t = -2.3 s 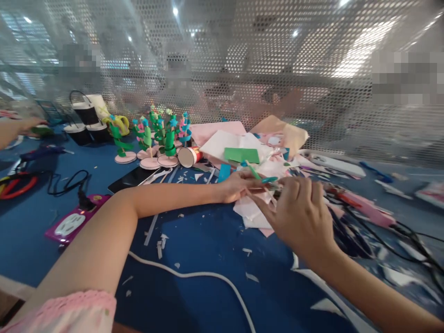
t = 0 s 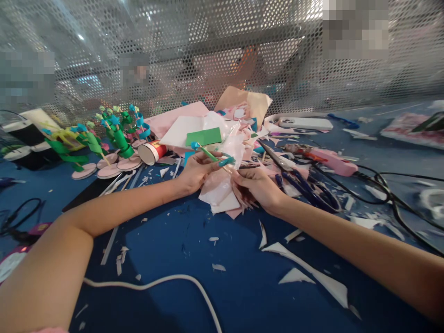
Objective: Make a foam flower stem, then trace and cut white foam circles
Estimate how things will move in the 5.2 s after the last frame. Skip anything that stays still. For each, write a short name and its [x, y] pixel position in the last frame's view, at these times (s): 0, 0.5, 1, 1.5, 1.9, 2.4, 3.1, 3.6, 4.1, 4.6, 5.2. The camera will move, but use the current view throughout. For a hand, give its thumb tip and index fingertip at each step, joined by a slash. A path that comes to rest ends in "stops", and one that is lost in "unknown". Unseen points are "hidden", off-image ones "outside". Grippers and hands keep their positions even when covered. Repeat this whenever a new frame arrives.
right hand: [223, 173]/[240, 190] [232, 163]/[236, 177] [219, 182]/[234, 189] [217, 183]/[230, 189] [217, 183]/[229, 190] [218, 179]/[227, 191] [216, 179]/[228, 193] [219, 181]/[229, 192] [217, 183]/[231, 186] [215, 184]/[230, 190] [217, 185]/[229, 195]

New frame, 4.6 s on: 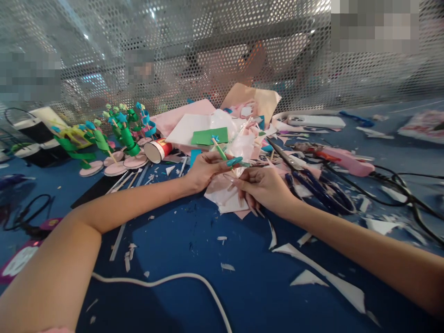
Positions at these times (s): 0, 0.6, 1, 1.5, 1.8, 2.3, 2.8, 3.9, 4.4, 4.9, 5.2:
left hand: [234, 164]/[231, 159] [236, 165]/[233, 160] [234, 164]/[231, 158] [234, 162]/[231, 156] [231, 161]/[229, 158] [229, 155]/[227, 158] [224, 149]/[228, 150] [236, 165]/[232, 156] [237, 171]/[236, 155] [232, 163]/[232, 148] [236, 167]/[235, 158]
right hand: [224, 183]/[239, 189] [226, 184]/[238, 194] [230, 179]/[234, 193] [230, 179]/[235, 192] [232, 179]/[235, 191] [231, 178]/[236, 191] [230, 179]/[236, 191] stops

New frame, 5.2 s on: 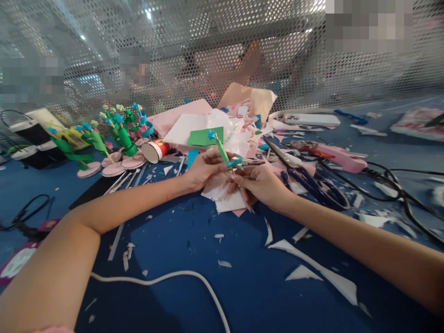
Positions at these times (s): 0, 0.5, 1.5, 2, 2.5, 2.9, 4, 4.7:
left hand: [232, 166]/[231, 157] [231, 166]/[236, 152] [233, 170]/[236, 156] [231, 165]/[230, 154] [233, 168]/[233, 154] [232, 166]/[230, 157] [219, 152]/[221, 143] [220, 152]/[221, 144]

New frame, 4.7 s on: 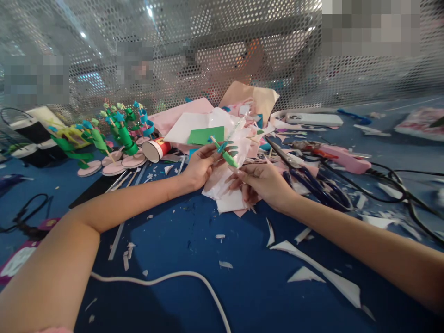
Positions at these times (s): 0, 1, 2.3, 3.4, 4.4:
green foam flower stem with blue blossom: [225, 155] [225, 156] [225, 156] [221, 149] [225, 136]
left hand: [222, 152]/[223, 144] [222, 152]/[221, 143] [220, 152]/[218, 147] [231, 160]/[227, 144] [241, 162]/[235, 144]
right hand: [227, 173]/[229, 182] [224, 175]/[235, 184] [226, 175]/[234, 186] [230, 168]/[230, 179] [234, 165]/[220, 182]

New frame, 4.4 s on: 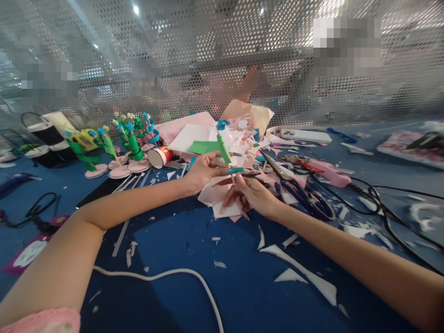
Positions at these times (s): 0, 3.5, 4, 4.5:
large white foam sheet: [193, 138] outside [176, 108] [196, 146]
small white foam piece: [223, 204] [221, 179] hidden hidden
left hand: [236, 172]/[233, 156] [173, 80]/[168, 76] [148, 148]/[148, 141] [167, 183]/[165, 172]
right hand: [230, 174]/[218, 189] [217, 203]/[211, 190] unknown

